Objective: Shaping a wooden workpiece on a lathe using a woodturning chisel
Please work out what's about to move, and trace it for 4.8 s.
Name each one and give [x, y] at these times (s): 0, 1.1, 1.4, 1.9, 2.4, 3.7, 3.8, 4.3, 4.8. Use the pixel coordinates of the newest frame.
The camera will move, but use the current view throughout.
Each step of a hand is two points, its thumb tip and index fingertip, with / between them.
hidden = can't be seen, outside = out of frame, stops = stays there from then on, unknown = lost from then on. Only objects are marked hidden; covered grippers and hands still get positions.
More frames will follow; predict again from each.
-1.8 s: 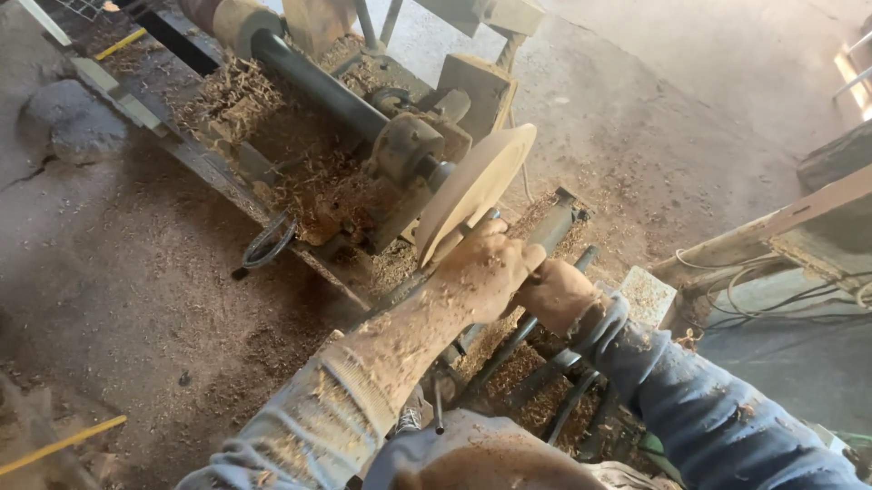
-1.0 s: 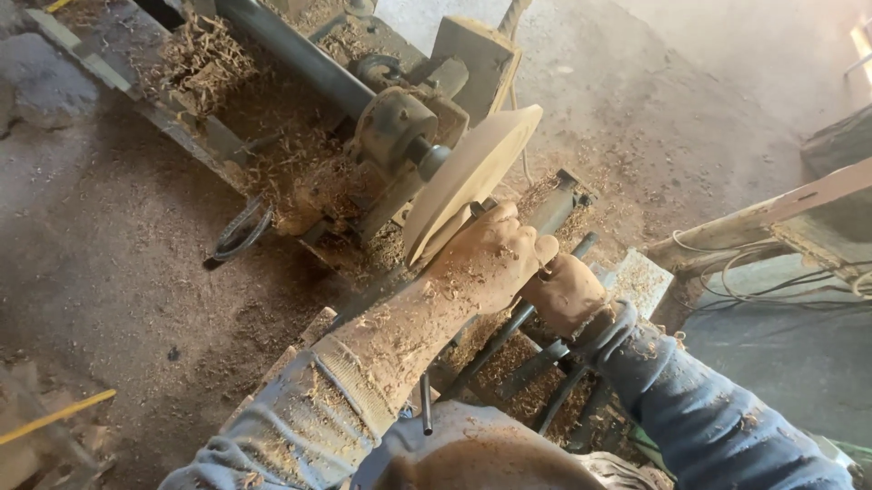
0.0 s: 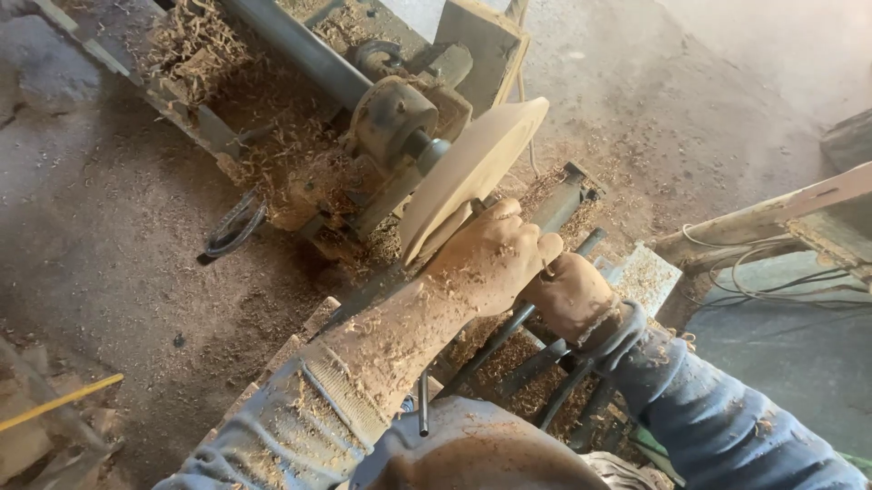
metal woodturning chisel: [542, 269] [543, 264] [544, 260] [551, 261] [561, 257] [554, 257] [552, 260] [551, 269] [552, 269]
left hand: [516, 263]/[537, 256] [516, 263]/[528, 257] [526, 275]/[531, 256] [518, 268]/[536, 255] [524, 265]/[540, 250] [547, 253]/[541, 246] [547, 254]/[538, 250] [537, 268]/[543, 264] [530, 268]/[539, 264]
right hand: [511, 281]/[509, 290] [513, 272]/[512, 283] [512, 268]/[512, 279] [525, 273]/[527, 283] [541, 274]/[548, 287] [529, 267]/[533, 276] [527, 271]/[533, 279] [520, 276]/[527, 286] [515, 275]/[522, 277]

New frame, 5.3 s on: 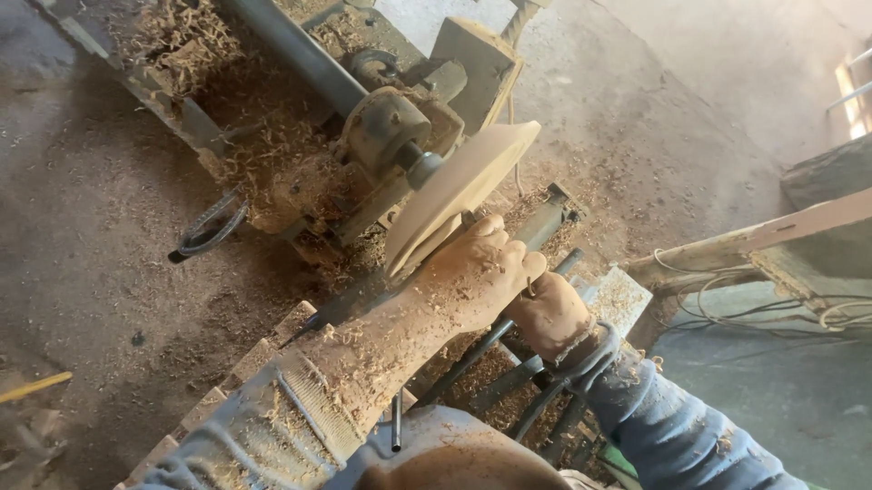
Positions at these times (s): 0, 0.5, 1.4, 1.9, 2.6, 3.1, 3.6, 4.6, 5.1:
left hand: [503, 279]/[516, 279] [503, 280]/[515, 280] [502, 268]/[509, 268] [507, 275]/[514, 275] [505, 276]/[515, 274] [502, 227]/[492, 243] [505, 269]/[511, 270] [506, 276]/[508, 275] [506, 267]/[508, 267]

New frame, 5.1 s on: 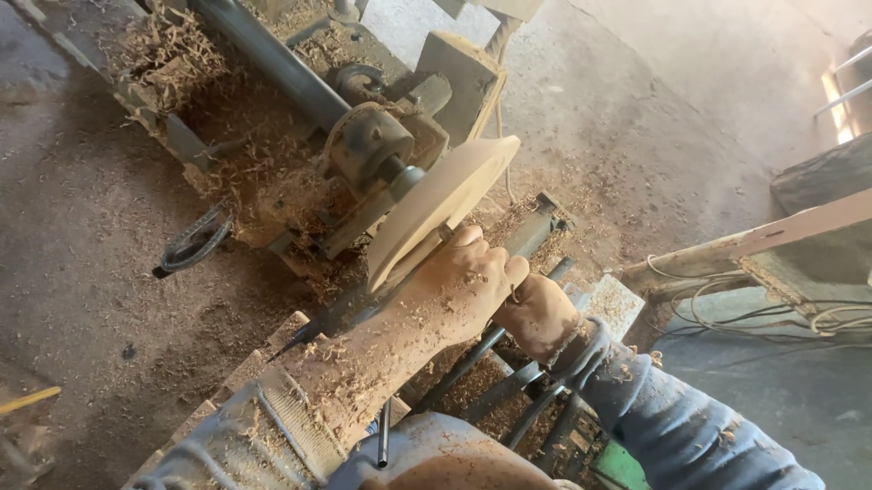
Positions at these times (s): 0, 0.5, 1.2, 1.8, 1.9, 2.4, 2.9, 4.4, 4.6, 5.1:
left hand: [492, 278]/[494, 277] [488, 285]/[499, 282] [494, 283]/[505, 280] [499, 288]/[501, 287] [500, 288]/[502, 286] [501, 284]/[500, 285] [502, 289]/[501, 284] [473, 236]/[465, 258] [480, 226]/[484, 259] [475, 282]/[498, 287]
right hand: [493, 295]/[496, 302] [490, 295]/[495, 300] [480, 299]/[485, 300] [485, 294]/[488, 296] [480, 294]/[482, 294] [494, 305]/[491, 302] [497, 294]/[494, 295] [500, 284]/[499, 285] [499, 283]/[498, 284] [499, 291]/[498, 291]

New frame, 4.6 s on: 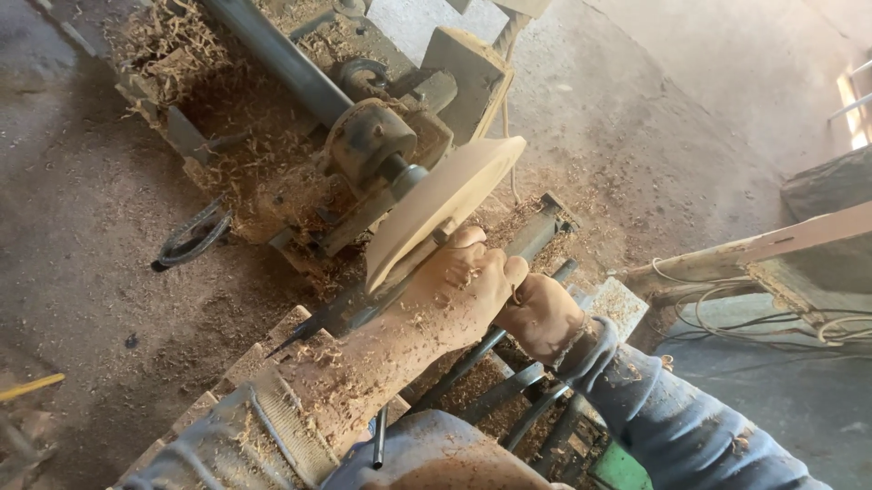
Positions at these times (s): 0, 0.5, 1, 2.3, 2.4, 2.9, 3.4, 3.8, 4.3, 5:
left hand: [481, 228]/[485, 262] [476, 284]/[499, 290] [514, 291]/[502, 290] [506, 289]/[501, 290] [501, 291]/[502, 290] [494, 287]/[498, 287] [496, 285]/[495, 291] [503, 287]/[503, 286] [505, 283]/[501, 282] [499, 278]/[493, 284]
right hand: [500, 285]/[499, 286] [500, 293]/[499, 293] [497, 297]/[494, 296] [495, 307]/[492, 301] [492, 306]/[492, 300] [488, 303]/[488, 308] [490, 304]/[480, 300] [493, 301]/[491, 295] [495, 298]/[492, 299] [481, 295]/[481, 308]

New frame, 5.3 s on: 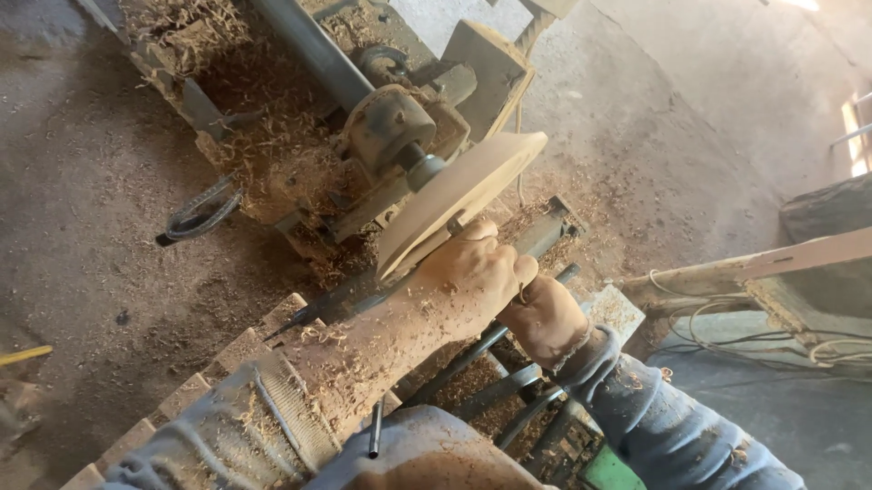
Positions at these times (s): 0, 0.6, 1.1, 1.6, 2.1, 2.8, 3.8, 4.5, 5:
left hand: [504, 277]/[504, 281] [508, 284]/[510, 282] [506, 283]/[506, 282] [517, 277]/[505, 281] [508, 281]/[511, 282] [500, 275]/[510, 277] [505, 272]/[497, 272] [515, 275]/[492, 285] [512, 279]/[487, 295]
right hand: [491, 300]/[484, 303] [487, 297]/[489, 298] [487, 296]/[485, 299] [500, 294]/[495, 300] [501, 298]/[495, 307] [502, 302]/[499, 308] [507, 311]/[503, 315] [494, 305]/[494, 312] [493, 309]/[493, 318]

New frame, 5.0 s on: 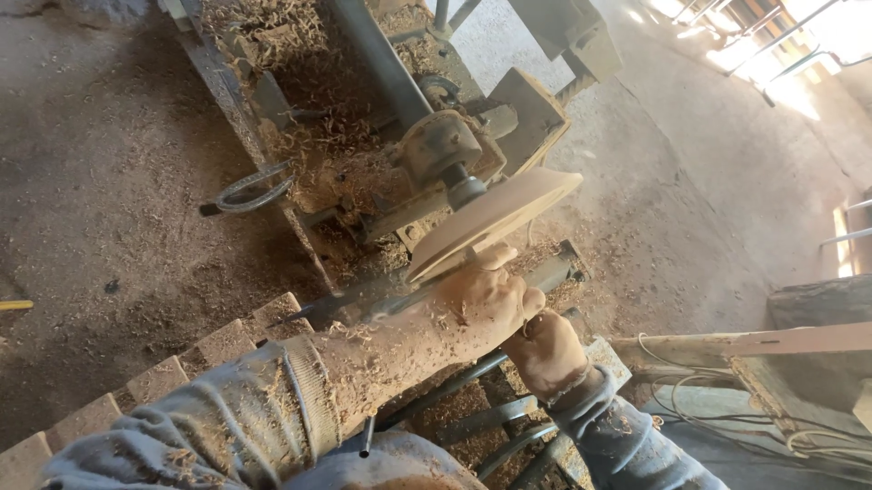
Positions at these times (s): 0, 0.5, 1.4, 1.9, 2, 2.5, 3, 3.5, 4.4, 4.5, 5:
metal woodturning chisel: [523, 321] [533, 318] [504, 339] [501, 332] [502, 332] [506, 330] [510, 331] [502, 340] [498, 360] [503, 402] [499, 452]
left hand: [531, 304]/[505, 316] [517, 319]/[542, 295] [500, 327]/[530, 326] [495, 322]/[521, 318] [496, 320]/[520, 320] [499, 315]/[523, 316] [503, 314]/[519, 319] [504, 325]/[523, 325] [509, 363]/[545, 360] [496, 399]/[549, 400] [411, 485]/[447, 452]
right hand: [504, 333]/[502, 341] [524, 320]/[528, 310] [483, 340]/[483, 340] [480, 336]/[482, 338] [481, 336]/[481, 339] [486, 330]/[481, 336] [488, 337]/[484, 341] [497, 347]/[487, 346] [489, 361]/[490, 352] [498, 394]/[496, 375] [486, 468]/outside

